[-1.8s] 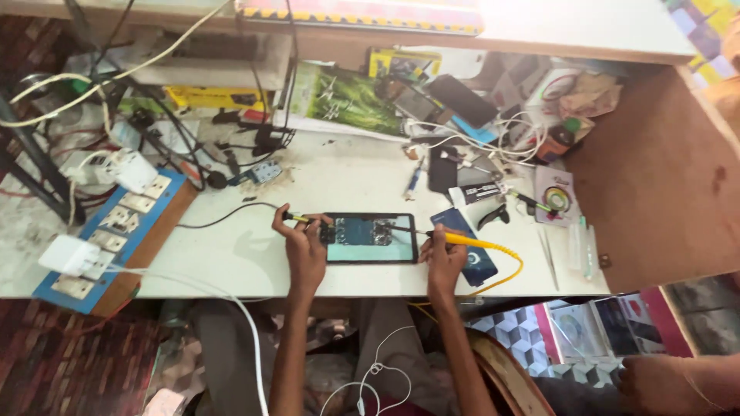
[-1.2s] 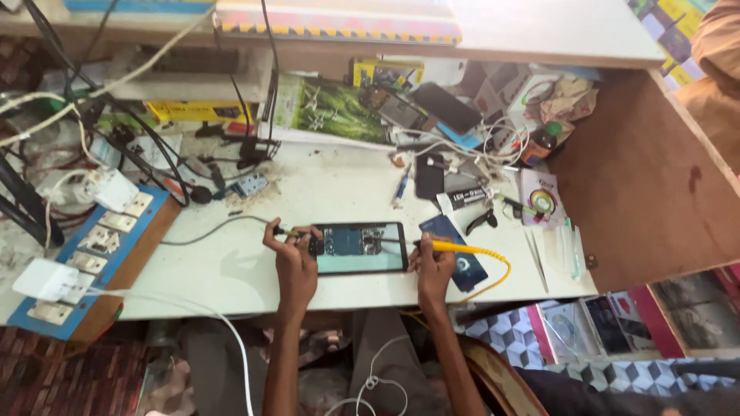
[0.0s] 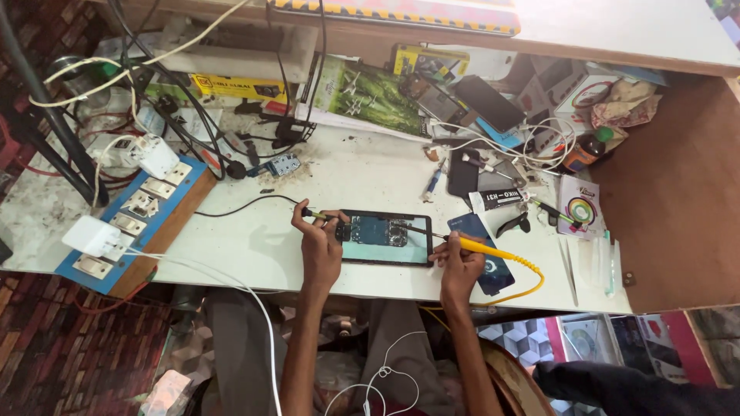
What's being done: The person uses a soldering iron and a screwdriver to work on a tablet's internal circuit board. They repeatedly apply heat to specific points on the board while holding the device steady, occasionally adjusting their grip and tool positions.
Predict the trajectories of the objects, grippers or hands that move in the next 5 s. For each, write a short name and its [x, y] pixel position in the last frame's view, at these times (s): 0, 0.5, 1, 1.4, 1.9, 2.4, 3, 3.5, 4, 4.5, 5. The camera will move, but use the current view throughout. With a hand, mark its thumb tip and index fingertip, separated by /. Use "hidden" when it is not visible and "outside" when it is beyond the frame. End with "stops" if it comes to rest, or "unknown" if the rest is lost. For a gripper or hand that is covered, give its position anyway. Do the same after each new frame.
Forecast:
yellow soldering iron: [466, 244] [462, 246] [445, 201] [466, 220] [470, 242] [472, 246] [473, 244] [473, 242] [468, 242] stops
right hand: [454, 233]/[449, 235] [448, 235]/[452, 239] [425, 199]/[437, 209] [450, 209]/[452, 217] [459, 228]/[458, 239] [462, 232]/[462, 244] [461, 230]/[462, 241] [460, 229]/[460, 239] [455, 229]/[454, 238] [455, 228]/[453, 237] [449, 230]/[448, 237]

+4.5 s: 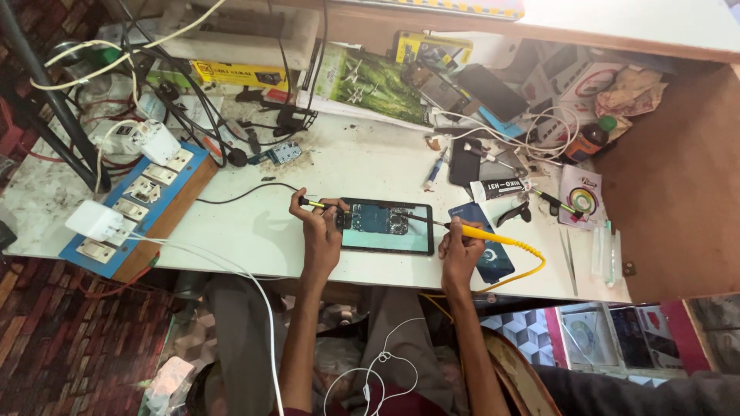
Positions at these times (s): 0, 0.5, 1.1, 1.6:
right hand: [456, 219]/[454, 227] [450, 220]/[449, 228] [440, 222]/[440, 229] [443, 224]/[442, 229]

